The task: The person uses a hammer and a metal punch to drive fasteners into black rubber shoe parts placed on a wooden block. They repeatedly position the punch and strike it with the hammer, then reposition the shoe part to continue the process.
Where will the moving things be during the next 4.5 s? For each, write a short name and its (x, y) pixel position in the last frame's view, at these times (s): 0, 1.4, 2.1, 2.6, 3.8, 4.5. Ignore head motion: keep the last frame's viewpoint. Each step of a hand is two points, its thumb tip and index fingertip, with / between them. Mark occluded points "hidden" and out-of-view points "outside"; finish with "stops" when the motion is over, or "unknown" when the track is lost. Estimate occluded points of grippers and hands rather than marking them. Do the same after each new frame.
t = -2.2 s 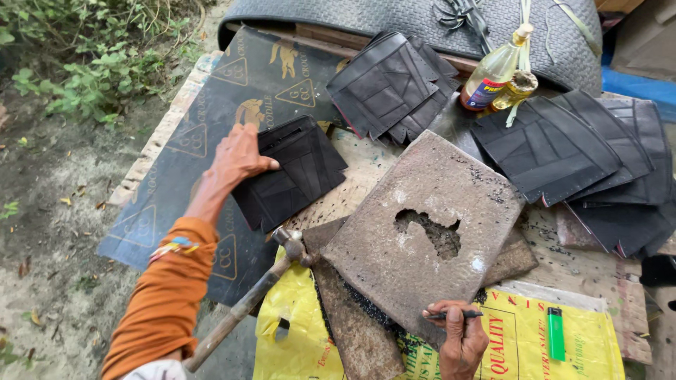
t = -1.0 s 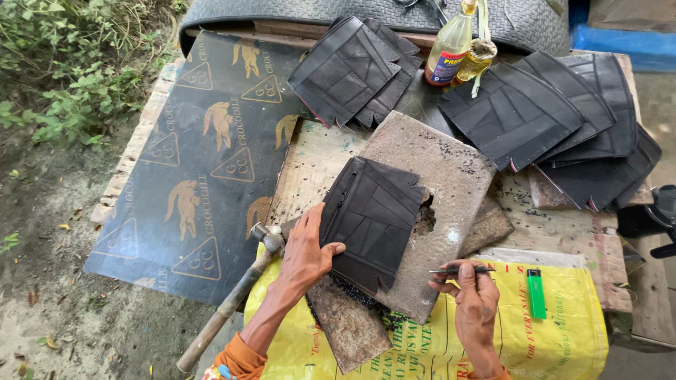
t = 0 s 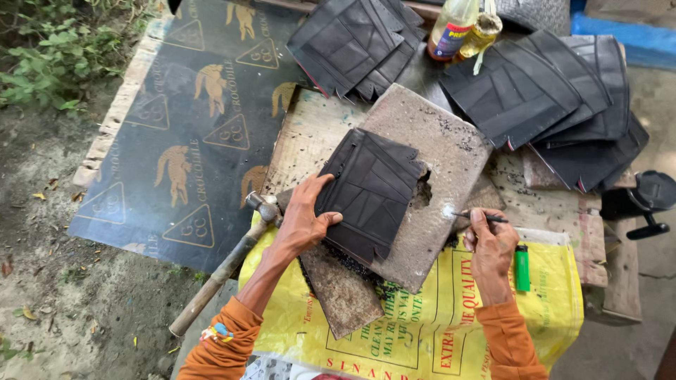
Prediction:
black patchwork panel with zipper: (368, 192) (341, 215) (352, 214) (361, 210) (369, 207) (355, 196)
thin metal punch: (477, 216) (391, 227) (433, 220) (426, 231) (364, 221) (356, 222)
left hand: (339, 217)/(329, 176) (326, 210)/(325, 189) (335, 218)/(334, 196) (337, 222)/(335, 198) (348, 225)/(350, 196) (340, 218)/(346, 191)
right hand: (476, 212)/(477, 215) (391, 220)/(389, 225) (414, 226)/(428, 216) (403, 237)/(427, 219) (350, 225)/(361, 216) (343, 227)/(352, 220)

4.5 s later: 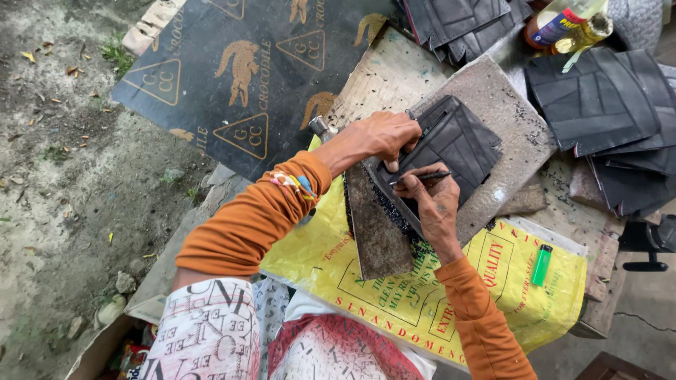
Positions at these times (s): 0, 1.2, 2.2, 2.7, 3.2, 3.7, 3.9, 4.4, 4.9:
black patchwork panel with zipper: (452, 148) (437, 149) stops
ball-peen hammer: (321, 129) (313, 152) (377, 146) (365, 142) (352, 141) (383, 141) (388, 125) (354, 154) (356, 165)
thin metal punch: (423, 176) (401, 160) (391, 155) (392, 153) (400, 157) (398, 157) (393, 160) (409, 159) (413, 170)
left hand: (392, 172)/(407, 147) (316, 176)/(301, 150) (375, 158)/(355, 154) (361, 158)/(340, 161) (354, 158)/(331, 153) (384, 163)/(363, 151) (389, 150)/(368, 141) (349, 175)/(327, 173) (348, 179)/(331, 172)
right hand: (410, 176)/(415, 175) (395, 156)/(396, 159) (382, 156)/(385, 154) (387, 154)/(391, 155) (392, 156)/(394, 162) (391, 157)/(391, 160) (384, 158)/(389, 161) (400, 155)/(403, 160) (408, 165)/(406, 171)

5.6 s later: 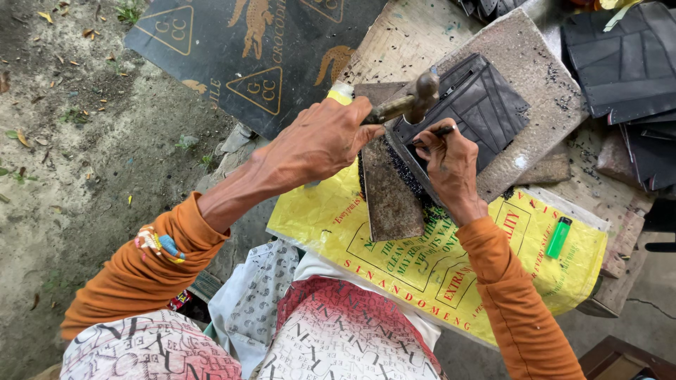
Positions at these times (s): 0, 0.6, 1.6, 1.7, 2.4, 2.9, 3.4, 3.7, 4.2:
ball-peen hammer: (384, 111) (460, 39) (404, 103) (411, 101) (413, 108) (411, 105) (463, 102) (417, 114) (421, 112)
thin metal punch: (435, 133) (426, 131) (438, 134) (433, 138) (443, 136) (442, 136) (439, 137) (449, 142) (448, 141)
left hand: (382, 131)/(353, 124) (442, 84)/(427, 71) (402, 125)/(373, 116) (411, 122)/(383, 111) (406, 128)/(379, 122) (409, 126)/(377, 118) (460, 120)/(434, 112) (412, 133)/(384, 128) (418, 133)/(390, 124)
right hand: (426, 130)/(428, 136) (417, 129)/(423, 134) (427, 131)/(428, 140) (424, 131)/(426, 142) (430, 133)/(432, 140) (431, 135)/(431, 144) (427, 138)/(426, 141) (439, 138)/(438, 145) (436, 139)/(436, 148)

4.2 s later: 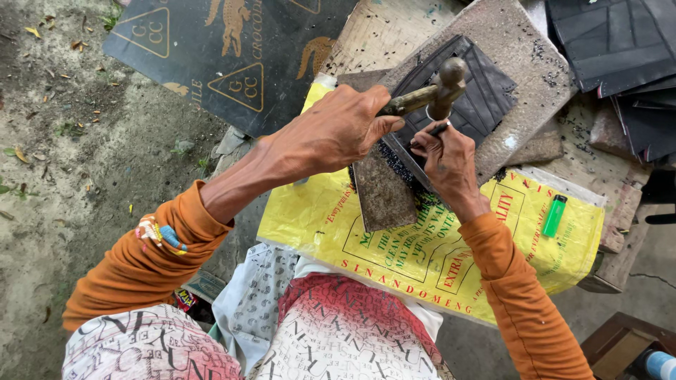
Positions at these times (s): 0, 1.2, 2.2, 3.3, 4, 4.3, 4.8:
black patchwork panel with zipper: (471, 97) (471, 97) (471, 97) (468, 92) (437, 73) (430, 70) (420, 69)
ball-peen hammer: (401, 104) (406, 107) (377, 114) (392, 47) (354, 53) stops
thin metal punch: (434, 131) (438, 135) (445, 141) (552, 158) (473, 133) (444, 117) (421, 119)
left hand: (400, 126)/(372, 118) (405, 127)/(376, 119) (371, 132)/(347, 128) (393, 81)/(378, 61) (373, 88)/(355, 71) stops
right hand: (422, 131)/(423, 139) (426, 136)/(427, 144) (438, 129)/(434, 139) (562, 151)/(550, 155) (480, 126)/(469, 134) (438, 109)/(431, 118) (414, 116)/(410, 126)

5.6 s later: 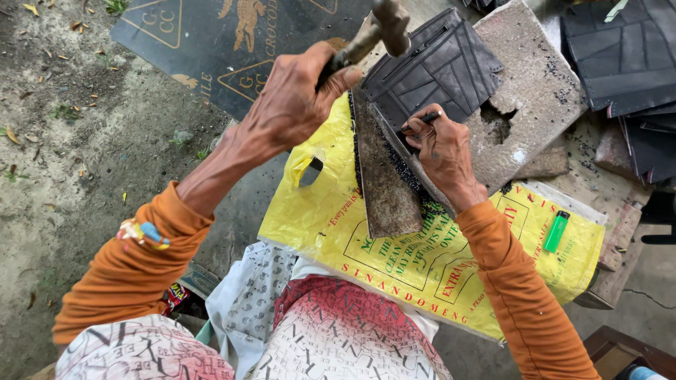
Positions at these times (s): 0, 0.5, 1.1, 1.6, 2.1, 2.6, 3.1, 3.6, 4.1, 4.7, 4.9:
ball-peen hammer: (349, 55) (398, 108) (390, 100) (387, 101) (362, 117) (355, 111) (357, 112) (315, 172) stops
thin metal punch: (423, 120) (414, 121) (417, 122) (423, 122) (426, 127) (434, 136) (429, 134) (426, 135) (428, 135) (441, 133) (440, 134)
left hand: (358, 73)/(327, 82) (403, 118)/(374, 113) (383, 122)/(353, 115) (384, 124)/(351, 116) (357, 134)/(337, 126) (352, 126)/(331, 120) (352, 131)/(332, 130) (318, 182)/(302, 187) (321, 187)/(308, 188) stops
right hand: (414, 120)/(414, 126) (405, 120)/(410, 124) (409, 122)/(415, 122) (414, 121)/(414, 121) (421, 122)/(419, 130) (429, 132)/(425, 140) (421, 133)/(420, 142) (419, 133)/(420, 141) (418, 136)/(419, 141) (435, 130)/(429, 137) (433, 132)/(429, 139)

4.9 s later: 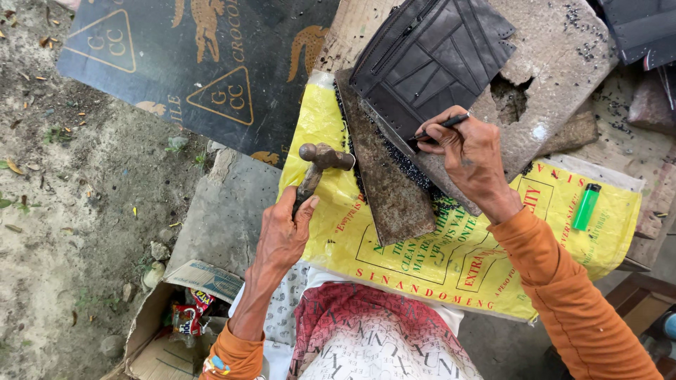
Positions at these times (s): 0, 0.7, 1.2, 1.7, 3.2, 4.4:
ball-peen hammer: (307, 184) (307, 182) (308, 181) (410, 109) (355, 88) (311, 107)
thin metal punch: (441, 127) (437, 129) (436, 128) (427, 125) (428, 123) (446, 112)
left hand: (315, 199)/(301, 203) (314, 196)/(300, 203) (318, 195)/(302, 201) (412, 135)/(379, 134) (353, 120)/(329, 124) (310, 133)/(294, 136)
right hand: (433, 125)/(429, 133) (425, 128)/(424, 133) (420, 126)/(424, 134) (416, 126)/(423, 130) (420, 120)/(421, 126) (438, 104)/(438, 117)

